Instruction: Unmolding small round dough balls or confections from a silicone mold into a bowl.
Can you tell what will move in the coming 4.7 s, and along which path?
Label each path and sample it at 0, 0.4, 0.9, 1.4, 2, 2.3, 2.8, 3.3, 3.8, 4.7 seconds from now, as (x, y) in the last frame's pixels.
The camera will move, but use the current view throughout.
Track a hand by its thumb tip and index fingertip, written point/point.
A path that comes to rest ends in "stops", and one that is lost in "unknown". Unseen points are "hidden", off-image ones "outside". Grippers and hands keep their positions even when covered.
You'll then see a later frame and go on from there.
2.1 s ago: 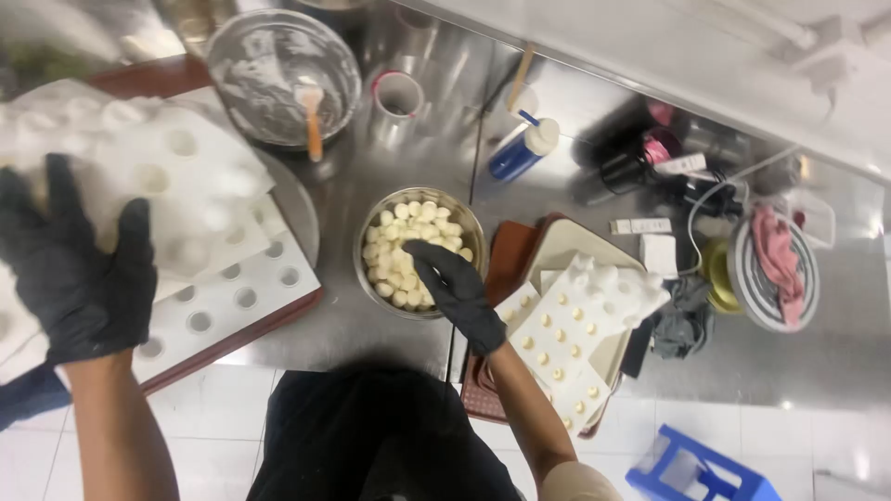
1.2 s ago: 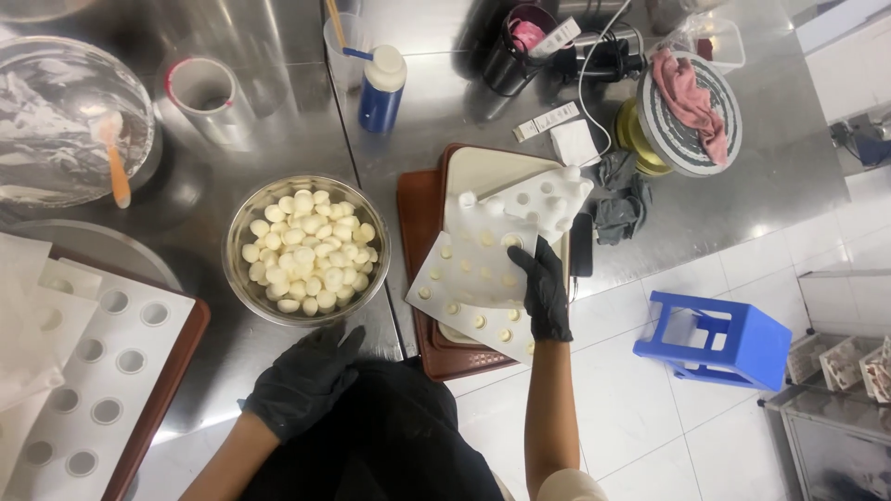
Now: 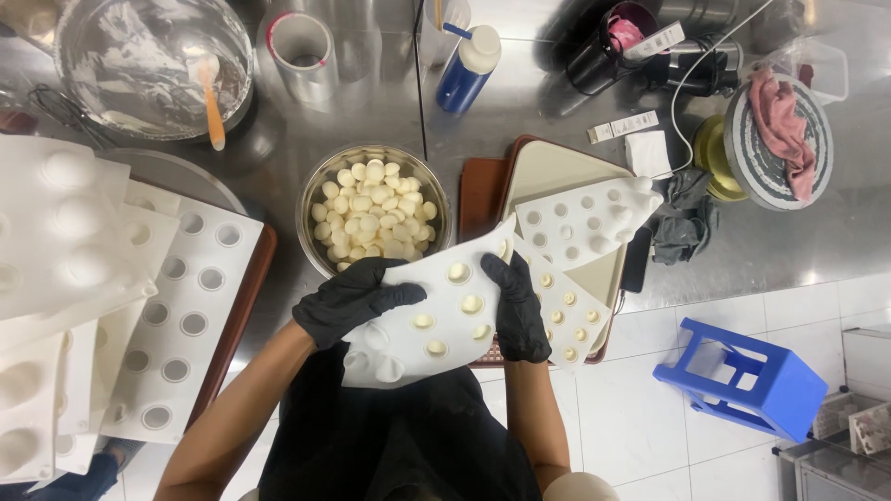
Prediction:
white silicone mold with round cavities: (434, 309) (442, 296) (367, 278) (363, 290) (358, 270) (353, 252) (327, 276) (355, 311) (388, 294) (350, 267)
small cream-colored ball: hidden (436, 318) (411, 284) (387, 250) (388, 261) hidden hidden hidden hidden hidden
left hand: (422, 297)/(423, 289) (442, 342)/(448, 314) (374, 226)/(395, 242) (368, 243)/(379, 254) (367, 251)/(375, 244) (356, 246)/(367, 241) (322, 240)/(332, 228) (372, 283)/(377, 244) (394, 291)/(401, 269) (345, 258)/(354, 244)
right hand: (487, 260)/(475, 248) (465, 222)/(467, 211) (379, 264)/(393, 208) (379, 271)/(372, 227) (367, 269)/(368, 241) (367, 271)/(366, 257) (412, 215)/(408, 189) (397, 248)/(385, 215) (413, 241)/(415, 209) (357, 293)/(353, 271)

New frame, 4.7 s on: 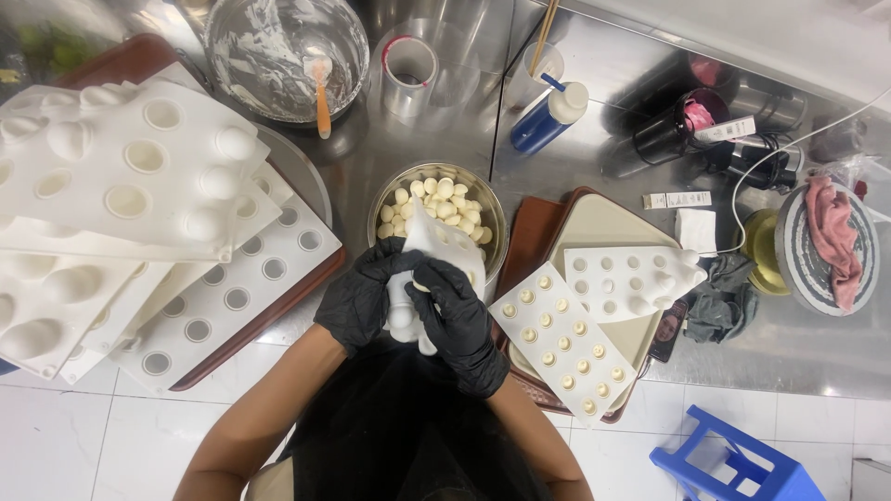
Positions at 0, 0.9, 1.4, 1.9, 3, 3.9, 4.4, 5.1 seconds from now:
white silicone mold with round cavities: (434, 264) (440, 308) (451, 312) (443, 284) (383, 303) (436, 324) (440, 315) (428, 286)
small cream-colored ball: hidden hidden hidden hidden hidden hidden (451, 323) (453, 292)
left hand: (410, 259)/(418, 248) (418, 297)/(433, 257) (442, 294)/(458, 284) (431, 265)/(445, 270) (373, 281)/(385, 283) (435, 327)/(444, 315) (441, 338)/(450, 305) (422, 291)/(428, 285)
right hand: (411, 294)/(416, 272) (468, 301)/(456, 278) (477, 295)/(477, 273) (423, 291)/(447, 253) (488, 254)/(490, 224) (466, 305)/(462, 286) (461, 282)/(456, 269) (449, 306)/(456, 273)

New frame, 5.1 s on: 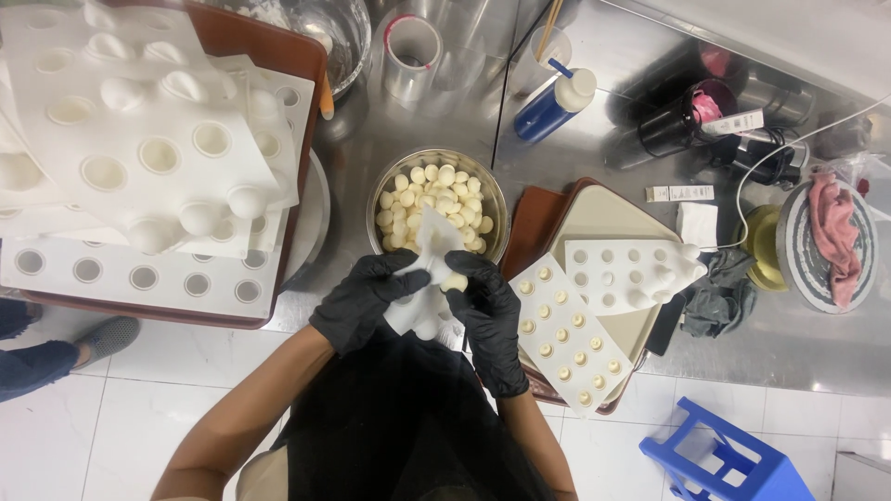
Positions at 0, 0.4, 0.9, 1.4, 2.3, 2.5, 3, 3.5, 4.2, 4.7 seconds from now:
white silicone mold with round cavities: (429, 276) (406, 267) (409, 259) (398, 278) (385, 307) (409, 310) (425, 337) (420, 313) (423, 324) (408, 301)
small cream-colored ball: (454, 283) (418, 301) hidden hidden hidden hidden hidden hidden hidden hidden
left hand: (423, 281)/(429, 275) (398, 266)/(410, 250) (376, 239)/(391, 242) (366, 261)/(377, 263) (368, 283)/(380, 291) (390, 276)/(399, 284) (436, 311)/(442, 300) (411, 290)/(423, 262) (397, 306)/(397, 281) (398, 245)/(405, 263)
right hand: (450, 296)/(458, 263) (453, 286)/(455, 246) (538, 312)/(531, 303) (467, 359)/(461, 342) (497, 283)/(496, 247) (461, 310)/(450, 268) (448, 318)/(443, 308) (436, 273)/(438, 265) (397, 299)/(397, 269) (452, 251)/(441, 227)

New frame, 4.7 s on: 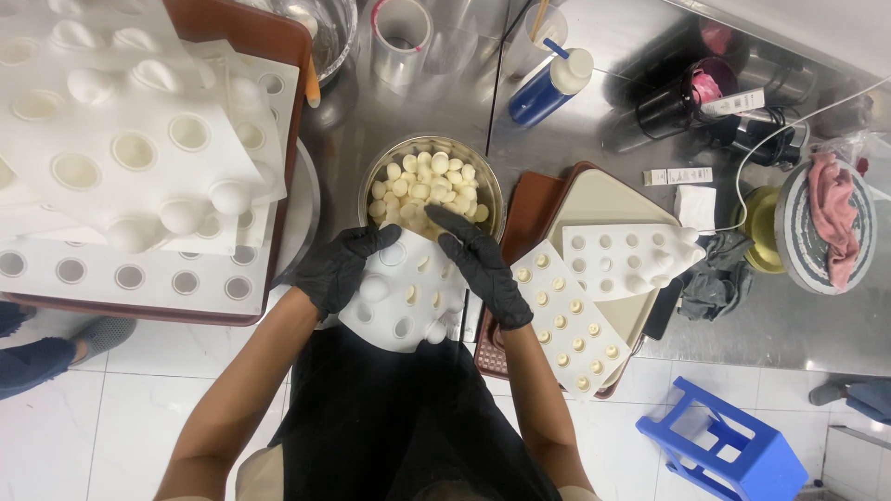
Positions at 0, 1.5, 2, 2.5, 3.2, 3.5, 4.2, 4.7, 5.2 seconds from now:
white silicone mold with round cavities: (404, 289) (432, 300) (421, 304) (427, 299) (425, 304) (437, 303) (480, 260) (467, 257) (471, 264)
small cream-colored ball: hidden (430, 275) (430, 278) (440, 298) hidden hidden hidden hidden hidden
left hand: (391, 232)/(400, 251) (425, 254)/(437, 252) (423, 257)/(437, 259) (424, 252)/(441, 255) (414, 250)/(437, 247) (430, 256)/(437, 259) (382, 224)/(423, 247) (459, 269)/(467, 257) (457, 288)/(469, 277)
right hand: (447, 237)/(435, 213) (426, 291)/(443, 248) (421, 295)/(436, 258) (424, 294)/(428, 267) (428, 286)/(427, 256) (470, 245)/(493, 192) (507, 247)/(508, 226) (492, 261)/(499, 245) (502, 254)/(512, 243)

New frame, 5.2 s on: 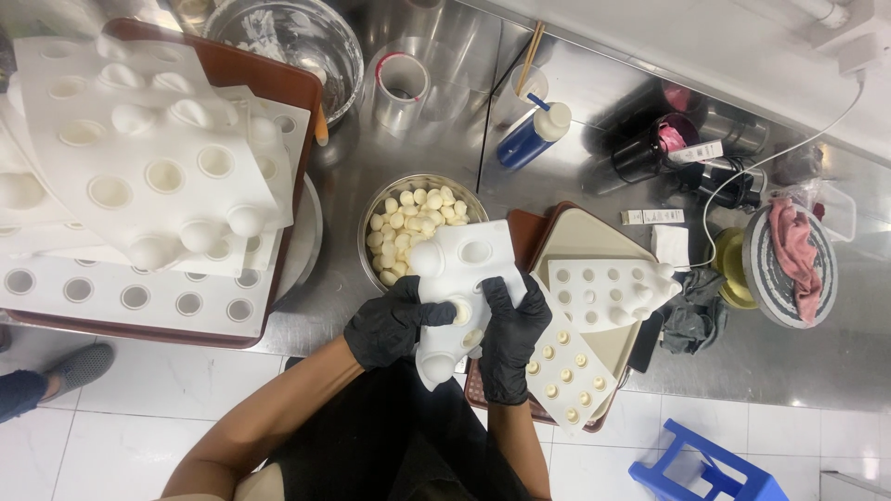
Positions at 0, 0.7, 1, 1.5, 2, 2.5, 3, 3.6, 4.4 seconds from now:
white silicone mold with round cavities: (462, 292) (442, 276) (439, 280) (421, 275) (438, 283) (474, 279) (465, 301) (433, 296) (427, 306)
small cream-colored ball: (459, 312) (433, 309) (421, 308) (489, 248) hidden hidden hidden hidden hidden
left hand: (448, 315)/(460, 305) (429, 291)/(441, 279) (417, 280)/(432, 280) (394, 255)/(414, 254) (362, 240)/(399, 248) (450, 308)/(455, 295) (458, 323)/(459, 289) (436, 294)/(433, 294) (408, 316)/(422, 310)
right hand: (491, 282)/(501, 273) (421, 315)/(431, 274) (424, 314)/(416, 289) (497, 261)/(497, 232) (466, 283)/(463, 267) (472, 323)/(485, 288) (492, 308)/(500, 291) (476, 278)/(509, 249) (426, 317)/(426, 298)

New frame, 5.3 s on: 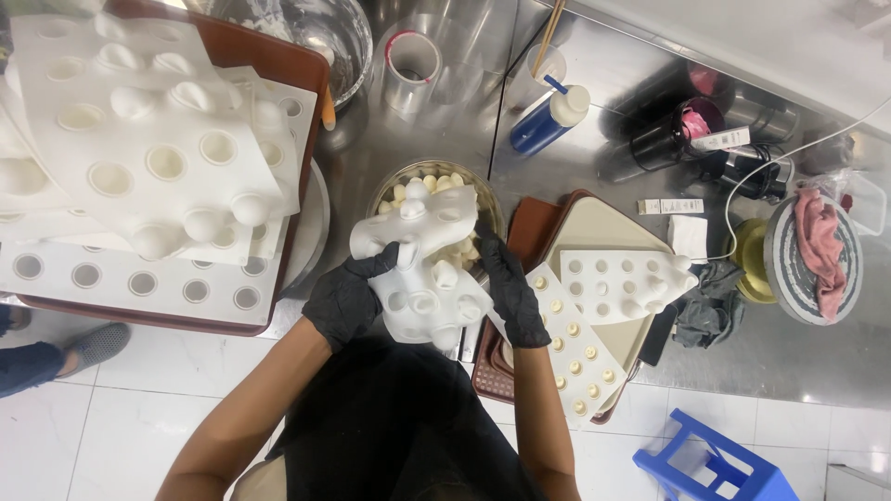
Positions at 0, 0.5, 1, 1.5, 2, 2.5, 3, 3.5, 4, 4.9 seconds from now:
white silicone mold with round cavities: (425, 264) (433, 278) (426, 265) (415, 257) (408, 242) (403, 237) (400, 234) (528, 287) (639, 261) (635, 257)
white silicone mold with small filled cavities: (568, 348) (568, 348) (568, 348) (568, 348) (568, 348) (568, 348) (568, 348) (568, 348) (568, 348) (578, 307)
small cream-colored ball: hidden (458, 274) (460, 252) (452, 260) (444, 268) (450, 275) hidden hidden hidden hidden
left hand: (394, 255)/(404, 251) (419, 263)/(414, 253) (411, 245)/(404, 243) (404, 253)/(407, 251) (403, 246)/(402, 242) (401, 248)/(406, 241) (396, 243)/(365, 206) (470, 318)/(480, 281) (457, 314)/(474, 288) (452, 311)/(465, 296)
right hand: (488, 244)/(485, 222) (469, 261)/(454, 250) (480, 244)/(455, 237) (443, 246)/(436, 230) (450, 264)/(433, 241) (442, 257)/(436, 232) (494, 226)/(474, 214) (565, 289)/(577, 270) (621, 312)/(621, 302) (575, 320)/(569, 317)

